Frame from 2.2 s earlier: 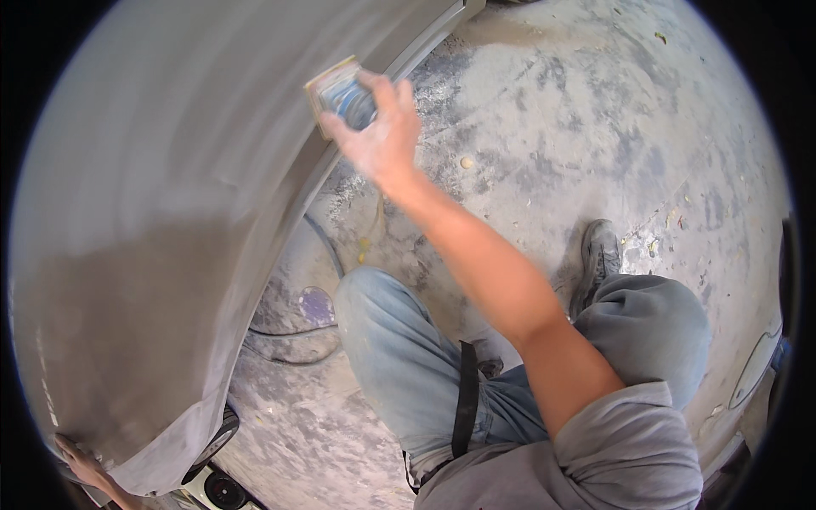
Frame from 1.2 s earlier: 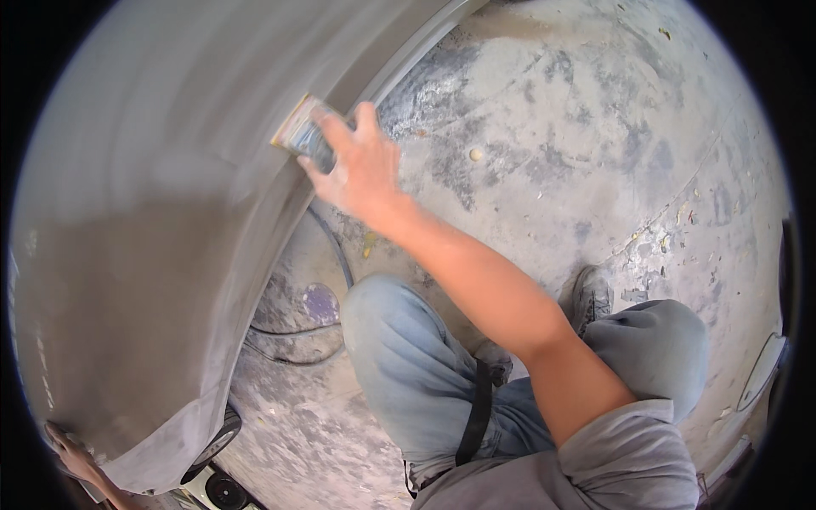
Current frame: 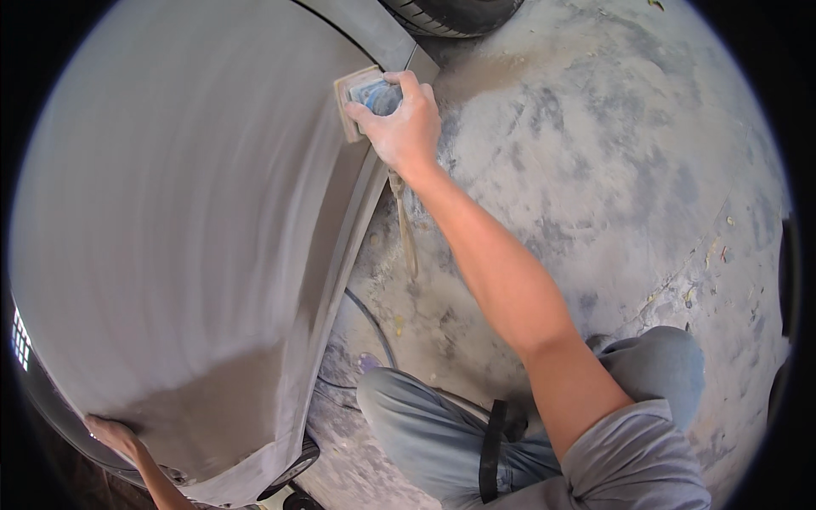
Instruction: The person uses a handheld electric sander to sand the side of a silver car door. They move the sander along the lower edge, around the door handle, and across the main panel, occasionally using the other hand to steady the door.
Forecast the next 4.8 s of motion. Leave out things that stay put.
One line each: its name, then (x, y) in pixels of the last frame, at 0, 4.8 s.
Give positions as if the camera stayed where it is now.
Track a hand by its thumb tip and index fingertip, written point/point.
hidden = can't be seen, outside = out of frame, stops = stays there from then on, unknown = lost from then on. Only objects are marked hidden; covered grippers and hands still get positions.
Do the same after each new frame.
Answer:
blue handheld sander with rectangular pad: (369, 101) (329, 243)
right hand: (353, 109)/(386, 83) (313, 249)/(347, 225)

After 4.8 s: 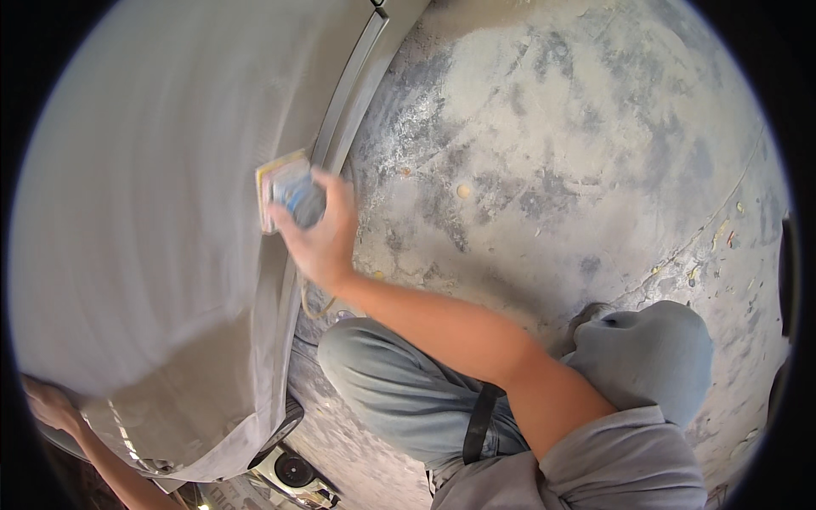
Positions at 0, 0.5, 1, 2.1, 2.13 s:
blue handheld sander with rectangular pad: (292, 194) (294, 197) (306, 162) (350, 35) (349, 34)
right hand: (273, 203)/(314, 171) (277, 203)/(315, 178) (287, 165)/(326, 147) (335, 23)/(374, 29) (335, 21)/(373, 28)

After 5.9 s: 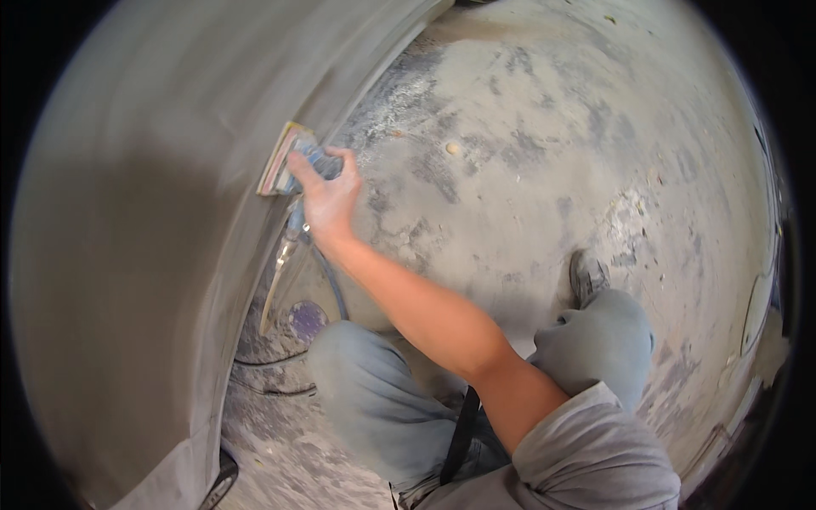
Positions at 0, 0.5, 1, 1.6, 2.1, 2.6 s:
blue handheld sander with rectangular pad: (297, 163) (269, 216) (333, 84) (326, 87) (303, 131) (405, 3)
right hand: (291, 155)/(319, 154) (260, 213)/(290, 201) (324, 75)/(358, 78) (311, 88)/(352, 83) (286, 136)/(326, 122) outside/(419, 4)

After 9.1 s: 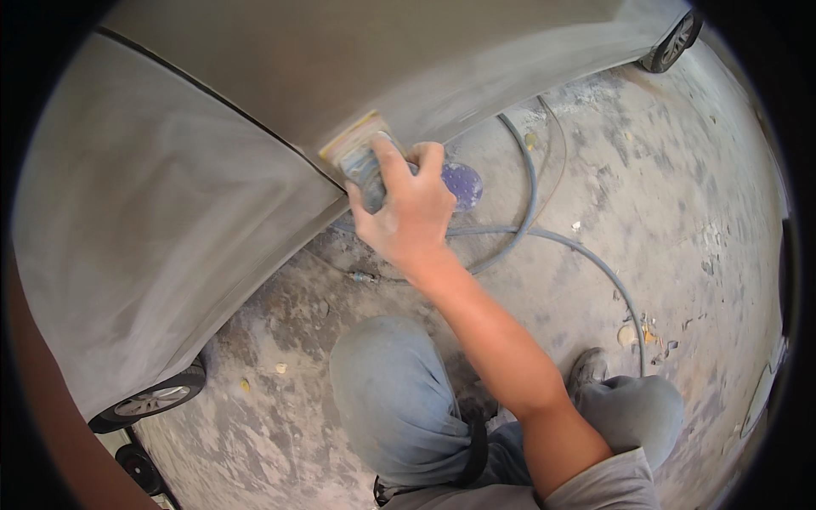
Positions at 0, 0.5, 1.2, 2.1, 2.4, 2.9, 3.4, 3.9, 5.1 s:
blue handheld sander with rectangular pad: (366, 161) (350, 169) (294, 138) (263, 88) (201, 24) hidden hidden hidden (284, 95)
right hand: (354, 190)/(371, 138) (335, 194)/(348, 140) (286, 179)/(296, 106) (232, 143)/(244, 48) (187, 91)/outside unknown

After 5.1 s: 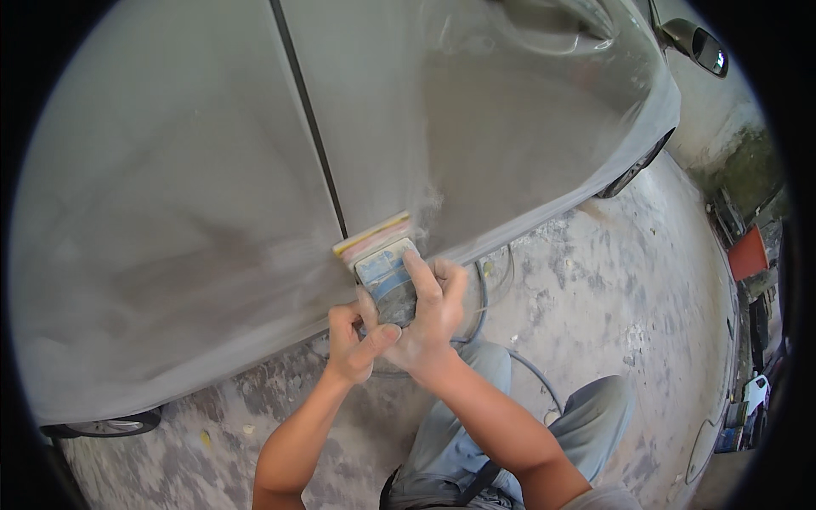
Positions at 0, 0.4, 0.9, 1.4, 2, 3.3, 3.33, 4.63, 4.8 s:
blue handheld sander with rectangular pad: (384, 268) (415, 230) (385, 298) (430, 275) (441, 264) (562, 200) (560, 201) (470, 235) (499, 219)
left hand: (395, 329)/(369, 337) (426, 304)/(417, 312) (391, 340)/(384, 353) (438, 310)/(427, 326) (445, 297)/(440, 303) (571, 213)/(543, 222) (569, 214)/(540, 224) (459, 264)/(454, 268) (495, 245)/(485, 255)
right hand: (366, 294)/(410, 254) (397, 257)/(441, 214) (372, 319)/(395, 290) (414, 290)/(449, 262) (435, 284)/(461, 254) (558, 201)/(573, 197) (555, 203)/(571, 198) (474, 263)/(489, 231) (495, 241)/(517, 217)

